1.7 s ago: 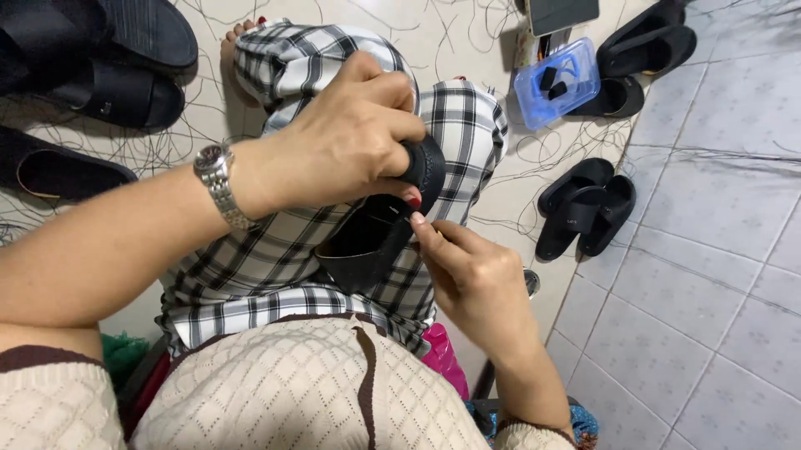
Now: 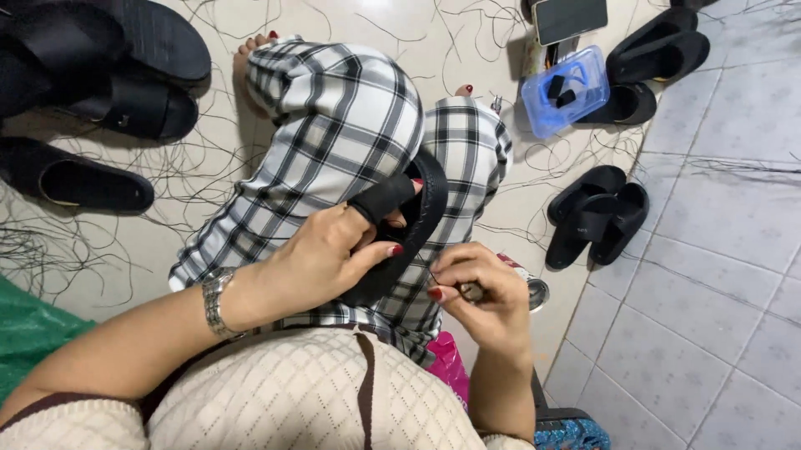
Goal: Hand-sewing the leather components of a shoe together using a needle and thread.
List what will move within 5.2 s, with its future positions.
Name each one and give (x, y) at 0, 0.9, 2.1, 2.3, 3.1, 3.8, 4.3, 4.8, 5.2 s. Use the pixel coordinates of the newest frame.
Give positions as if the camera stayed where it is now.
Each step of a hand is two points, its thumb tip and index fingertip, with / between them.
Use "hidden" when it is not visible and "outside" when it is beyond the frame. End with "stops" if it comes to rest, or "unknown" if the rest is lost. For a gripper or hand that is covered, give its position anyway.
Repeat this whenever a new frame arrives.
wooden-handled sewing awl: (466, 290) (713, 349) (454, 261) (461, 258) (441, 236) (462, 277) (469, 273) (707, 341) (454, 257)
black sewing thread: (423, 262) hidden (382, 226) (384, 231) (396, 226) (418, 259) (393, 234) (398, 237) (402, 240)
left hand: (401, 247)/(395, 223) (49, 56)/(47, 44) (102, 93)/(78, 104) (228, 127)/(135, 85) (384, 267)/(359, 264) (391, 243)/(400, 179) (381, 247)/(389, 219) unknown
right hand: (427, 291)/(433, 285) (758, 332)/(777, 338) (452, 278)/(436, 250) (456, 259)/(432, 233) (443, 250)/(441, 239) (435, 276)/(432, 262) (436, 286)/(429, 280) (739, 319)/(778, 331) (418, 237)/(422, 252)

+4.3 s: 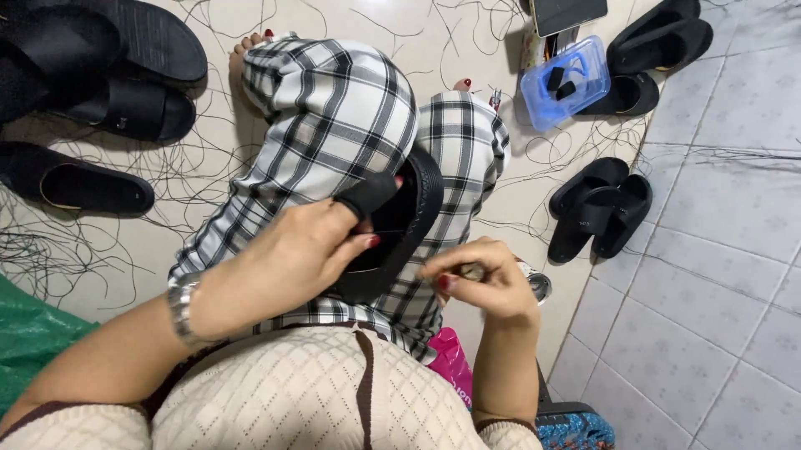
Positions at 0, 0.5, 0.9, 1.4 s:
wooden-handled sewing awl: (468, 271) (713, 337) (453, 255) (505, 242)
black sewing thread: (390, 233) (396, 236) (400, 239) (405, 243)
right hand: (436, 284)/(428, 278) (746, 314)/(786, 326) (417, 235)/(421, 250) (473, 221)/(492, 191)

